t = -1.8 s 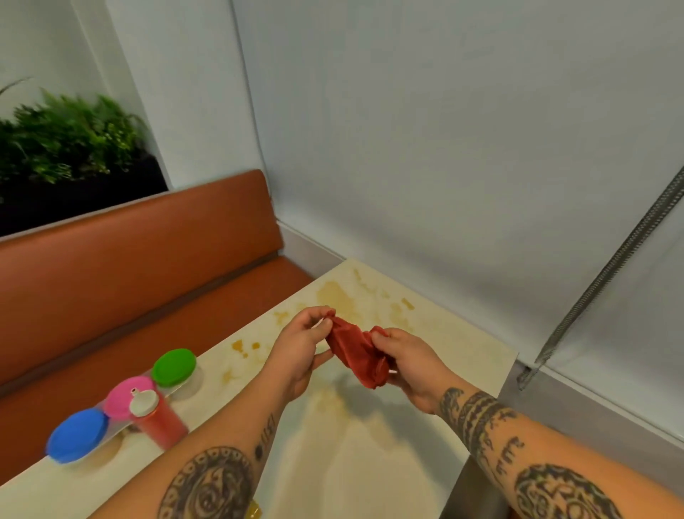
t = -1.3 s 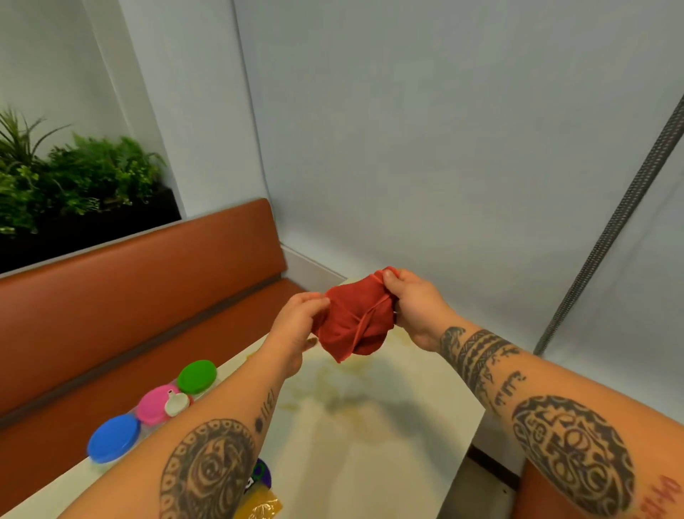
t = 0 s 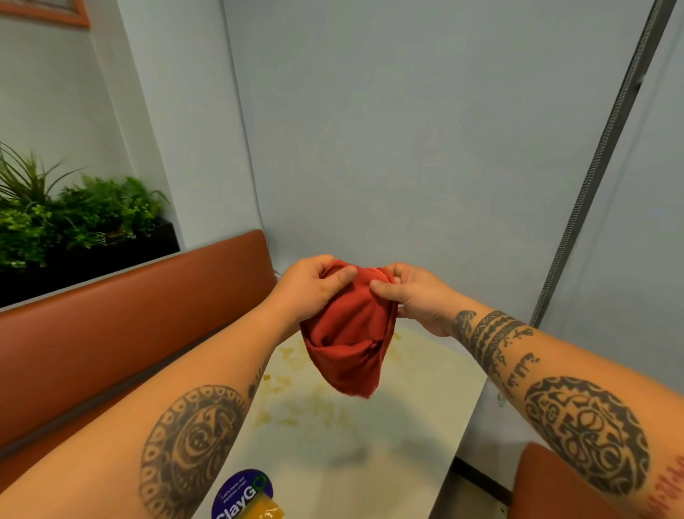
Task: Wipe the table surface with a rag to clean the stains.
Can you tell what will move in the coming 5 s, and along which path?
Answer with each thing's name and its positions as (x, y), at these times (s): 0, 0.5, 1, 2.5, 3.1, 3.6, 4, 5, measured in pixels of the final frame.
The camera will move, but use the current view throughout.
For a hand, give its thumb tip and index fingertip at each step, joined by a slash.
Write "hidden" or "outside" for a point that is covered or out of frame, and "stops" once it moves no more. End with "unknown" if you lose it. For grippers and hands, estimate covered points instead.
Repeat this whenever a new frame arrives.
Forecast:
red cleaning rag: (349, 330) (363, 301) (310, 335) (365, 365) (351, 391) (360, 374) (355, 400) (317, 415)
left hand: (352, 266)/(348, 278) (299, 234)/(311, 241) (348, 245)/(362, 249) (324, 346)/(326, 353) (307, 368)/(298, 376) (323, 336)/(334, 345) (358, 360)/(362, 355) (325, 412)/(325, 422)
right hand: (364, 285)/(365, 283) (408, 277)/(404, 280) (339, 283)/(334, 290) (392, 349)/(396, 349) (403, 371)/(414, 381) (393, 317)/(389, 323) (398, 345)/(391, 362) (424, 426)/(432, 414)

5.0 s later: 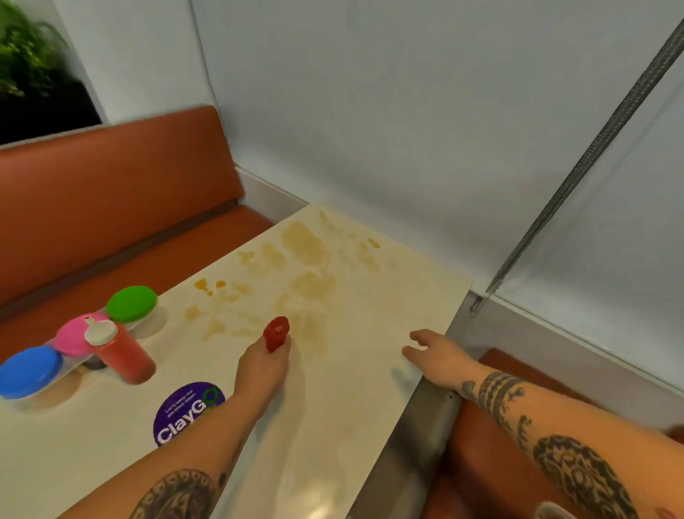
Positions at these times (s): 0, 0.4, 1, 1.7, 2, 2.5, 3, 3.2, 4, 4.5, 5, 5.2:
red cleaning rag: (277, 333) (325, 400) (302, 353) (227, 332) (277, 340) (298, 316) (236, 322) (223, 313) (245, 284) (279, 283) (324, 286) (335, 291)
left hand: (286, 329)/(286, 339) (353, 406)/(357, 388) (342, 362)/(324, 332) (263, 323)/(239, 306) (314, 341)/(296, 317) (330, 323)/(319, 299) (266, 317)/(234, 307) (250, 305)/(218, 299) (271, 284)/(254, 269) (304, 281)/(286, 267) (346, 284)/(330, 272) (318, 271)/(316, 267)
right hand: (402, 346)/(410, 332) (390, 366)/(406, 340) (365, 342)/(395, 321) (357, 339)/(385, 305) (354, 342)/(386, 306) (353, 342)/(386, 303) (343, 338)/(363, 294) (343, 338)/(362, 294) (342, 336)/(362, 295) (342, 339)/(361, 296) (345, 333)/(363, 297) (358, 285)/(358, 285)

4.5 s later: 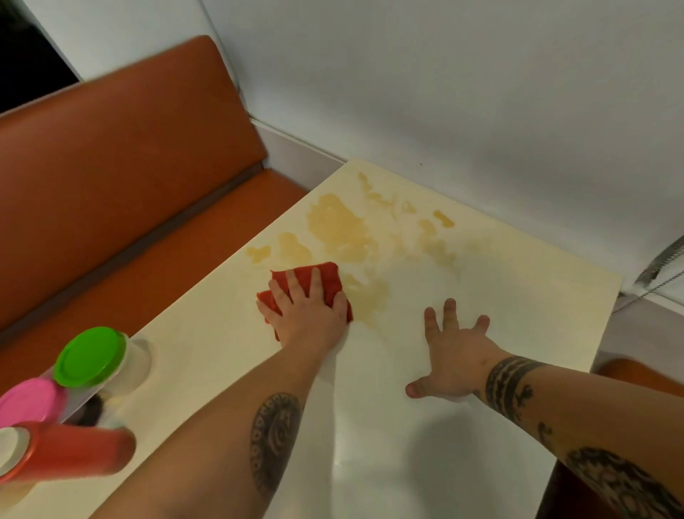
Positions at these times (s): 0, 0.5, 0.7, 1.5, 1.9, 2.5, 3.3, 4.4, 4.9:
red cleaning rag: (303, 294) (371, 298) (389, 306) (462, 271) (460, 231) (447, 238) (427, 228) (391, 194) (371, 180)
left hand: (340, 290)/(313, 267) (406, 295)/(380, 271) (360, 279)/(358, 267) (276, 298)/(262, 291) (281, 301)/(262, 301) (281, 294)/(260, 290) (281, 289)/(264, 278) (282, 314)/(262, 305) (290, 306)/(270, 327)
right hand: (403, 388)/(430, 308) (408, 379)/(433, 310) (427, 303)/(428, 302) (443, 278)/(460, 245) (436, 234)/(462, 210) (424, 245)/(444, 217) (409, 235)/(425, 208) (384, 195)/(395, 179) (363, 180)/(372, 165)

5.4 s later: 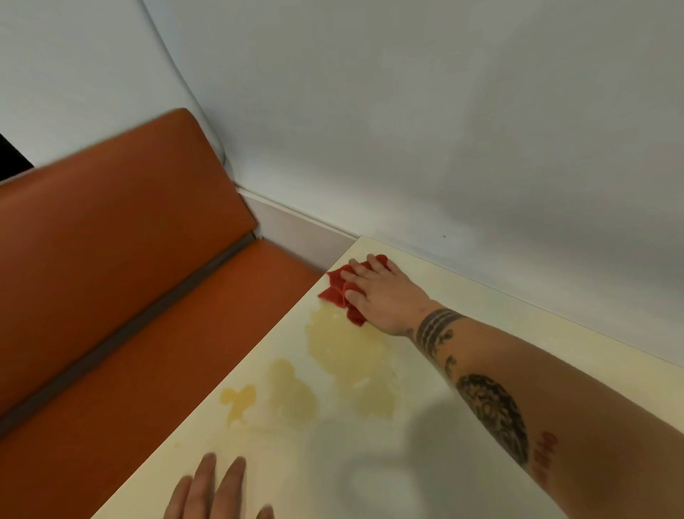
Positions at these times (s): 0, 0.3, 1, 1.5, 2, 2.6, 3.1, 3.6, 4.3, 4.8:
red cleaning rag: (351, 287) (343, 285) (332, 347) (330, 356) (332, 343) (298, 349) (275, 382) (200, 459) outside (622, 478)
left hand: (289, 356)/(260, 363) (261, 489)/(242, 478) (269, 487)/(247, 445) (264, 500)/(238, 451) (263, 507)/(238, 454) (260, 503)/(224, 454) (231, 509)/(200, 456) outside/(155, 471) outside/(225, 486) outside/(259, 488)
right hand: (350, 286)/(345, 265) (339, 296)/(334, 271) (329, 358)/(317, 324) (323, 365)/(319, 329) (320, 353)/(325, 317) (277, 358)/(291, 321) (260, 394)/(268, 352) outside/(159, 503) outside (615, 493)/(607, 426)

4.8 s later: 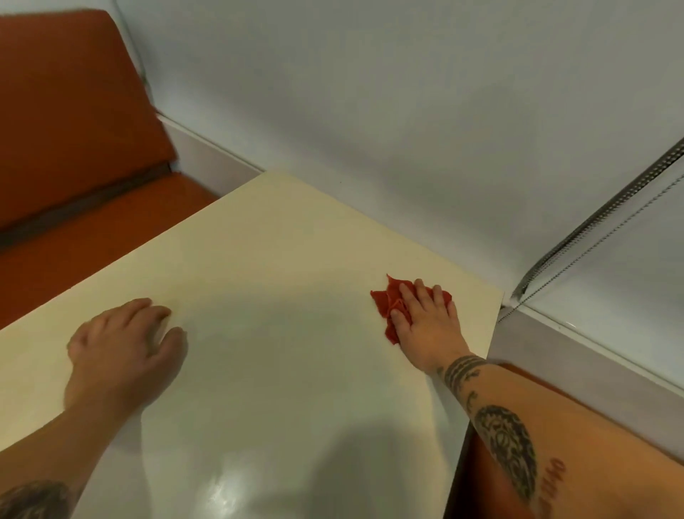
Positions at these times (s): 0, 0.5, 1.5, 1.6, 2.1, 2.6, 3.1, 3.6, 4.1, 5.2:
red cleaning rag: (404, 306) (442, 272) (328, 436) (297, 472) outside hidden outside outside outside hidden
left hand: (175, 325)/(166, 312) (181, 320)/(166, 311) (206, 401)/(203, 366) (206, 431)/(207, 391) outside unknown
right hand: (397, 309)/(404, 283) (433, 275)/(441, 256) (317, 452)/(325, 393) (283, 494)/(292, 425) outside unknown

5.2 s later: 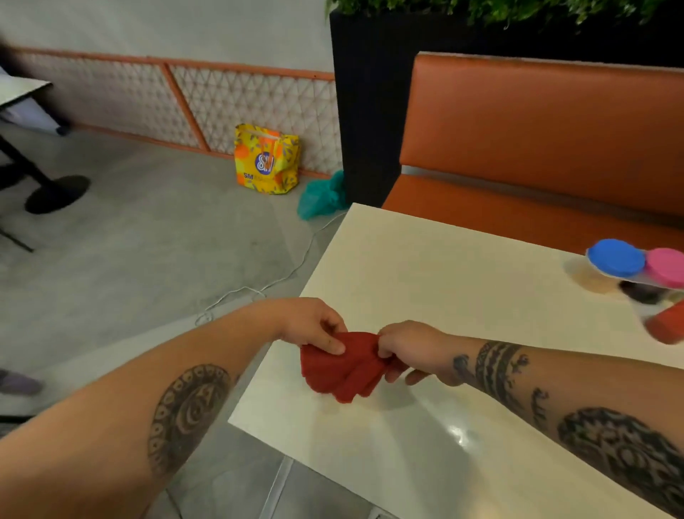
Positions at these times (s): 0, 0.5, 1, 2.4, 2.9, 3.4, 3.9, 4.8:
red cleaning rag: (344, 365) (284, 406) (280, 414) hidden hidden hidden hidden hidden
red squeeze bottle with white cap: (669, 322) (669, 322) (669, 322) outside outside outside outside outside
left hand: (344, 352)/(345, 348) (283, 376)/(288, 363) (298, 377)/(304, 367) outside outside outside outside (641, 242)/(622, 232)
right hand: (384, 352)/(377, 360) (330, 389)/(326, 377) (325, 408)/(308, 390) outside outside outside outside outside

